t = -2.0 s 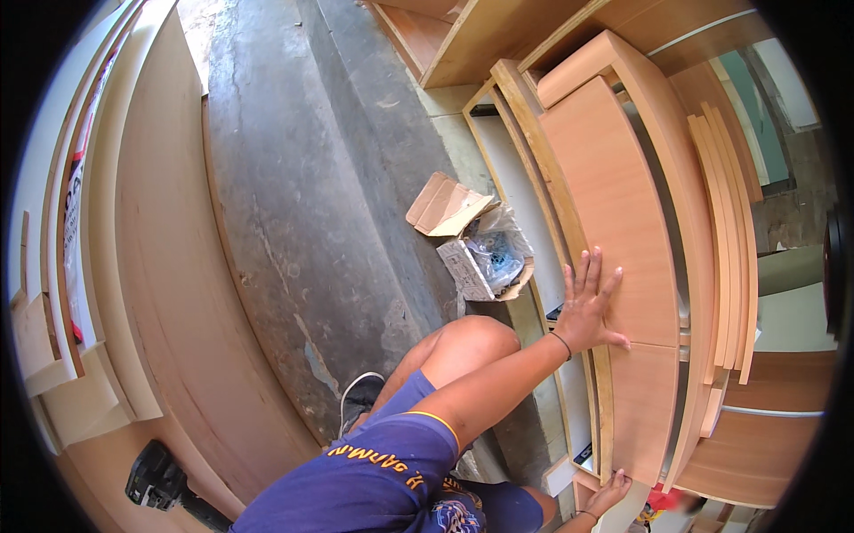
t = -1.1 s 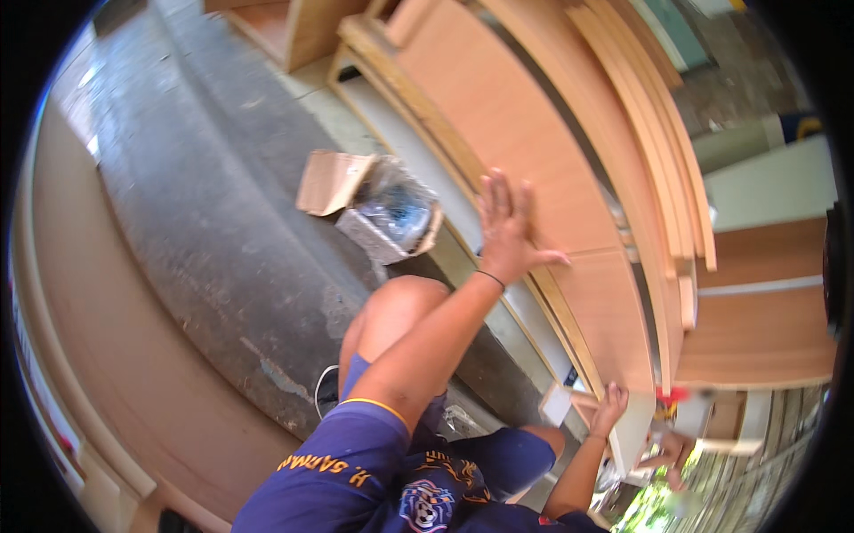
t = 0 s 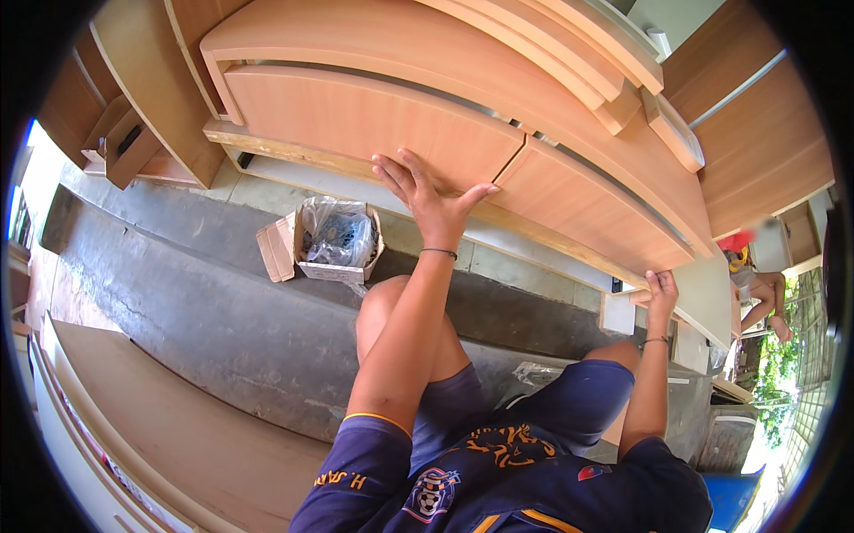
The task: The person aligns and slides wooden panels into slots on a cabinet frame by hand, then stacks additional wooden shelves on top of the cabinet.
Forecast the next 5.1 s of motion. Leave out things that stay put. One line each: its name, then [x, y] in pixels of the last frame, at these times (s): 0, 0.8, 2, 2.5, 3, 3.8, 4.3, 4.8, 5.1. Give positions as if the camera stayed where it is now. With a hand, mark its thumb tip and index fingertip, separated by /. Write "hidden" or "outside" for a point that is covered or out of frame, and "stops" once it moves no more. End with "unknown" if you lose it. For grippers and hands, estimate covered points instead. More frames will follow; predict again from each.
light wooden drawer front panel: [370, 120] [373, 97] hidden hidden [373, 98] [371, 121] [345, 122] stops
light wooden drawer front panel: [600, 213] [616, 207] [619, 206] [616, 206] [620, 209] [599, 217] [556, 213] [577, 209] [620, 227]
right hand: [649, 271]/[650, 271] [657, 265]/[656, 267] [660, 262]/[657, 265] [659, 263]/[655, 264] [660, 266]/[656, 267] [645, 272]/[645, 273] [649, 265]/[652, 258] [635, 257]/[642, 248] [636, 258]/[644, 247]

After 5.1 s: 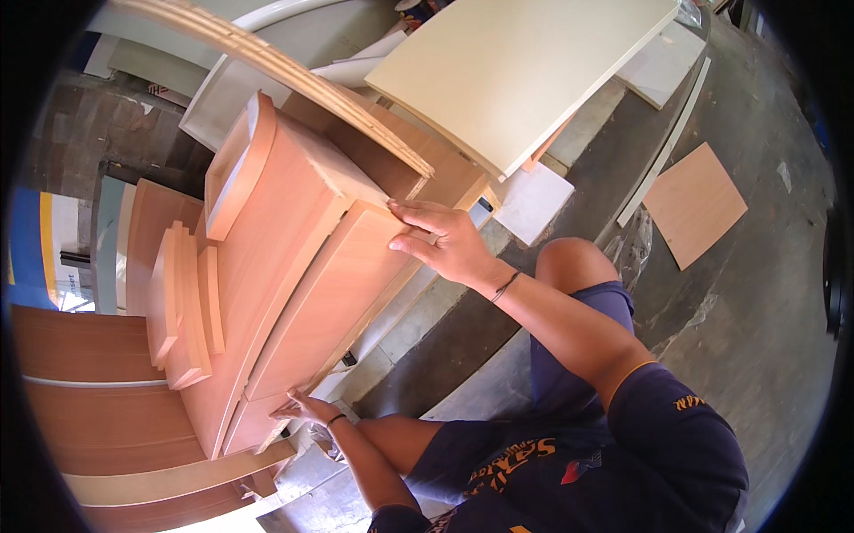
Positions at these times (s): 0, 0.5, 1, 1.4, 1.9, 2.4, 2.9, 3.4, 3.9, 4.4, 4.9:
light wooden drawer front panel: [320, 312] [327, 305] [330, 309] [326, 307] [323, 308] [323, 306] [323, 308] [323, 309] [321, 310] [325, 310] [372, 260]
right hand: [395, 244]/[394, 210] [393, 243]/[391, 210] [405, 244]/[405, 209] [402, 239]/[405, 222] [403, 240]/[400, 213] [400, 237]/[388, 206] [399, 237]/[390, 209] [397, 238]/[393, 214] [397, 239]/[399, 205] [406, 241]/[406, 210] [445, 196]/[447, 176]

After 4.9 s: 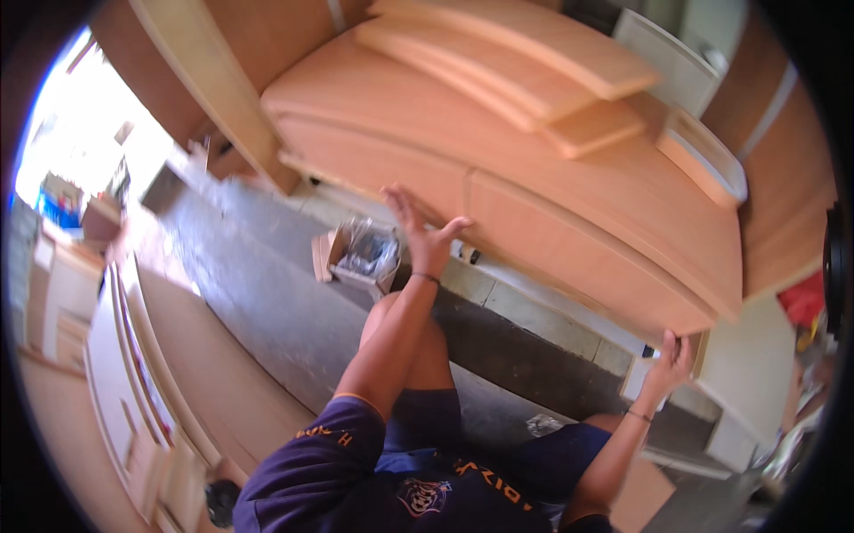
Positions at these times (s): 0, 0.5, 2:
light wooden drawer front panel: [367, 167] [397, 164] [396, 162]
light wooden drawer front panel: [590, 264] [630, 250] [627, 248]
left hand: [470, 221]/[394, 184] [497, 228]/[404, 181] [496, 227]/[405, 182]
right hand: [671, 333]/[677, 327] [691, 335]/[695, 329] [691, 334]/[693, 328]

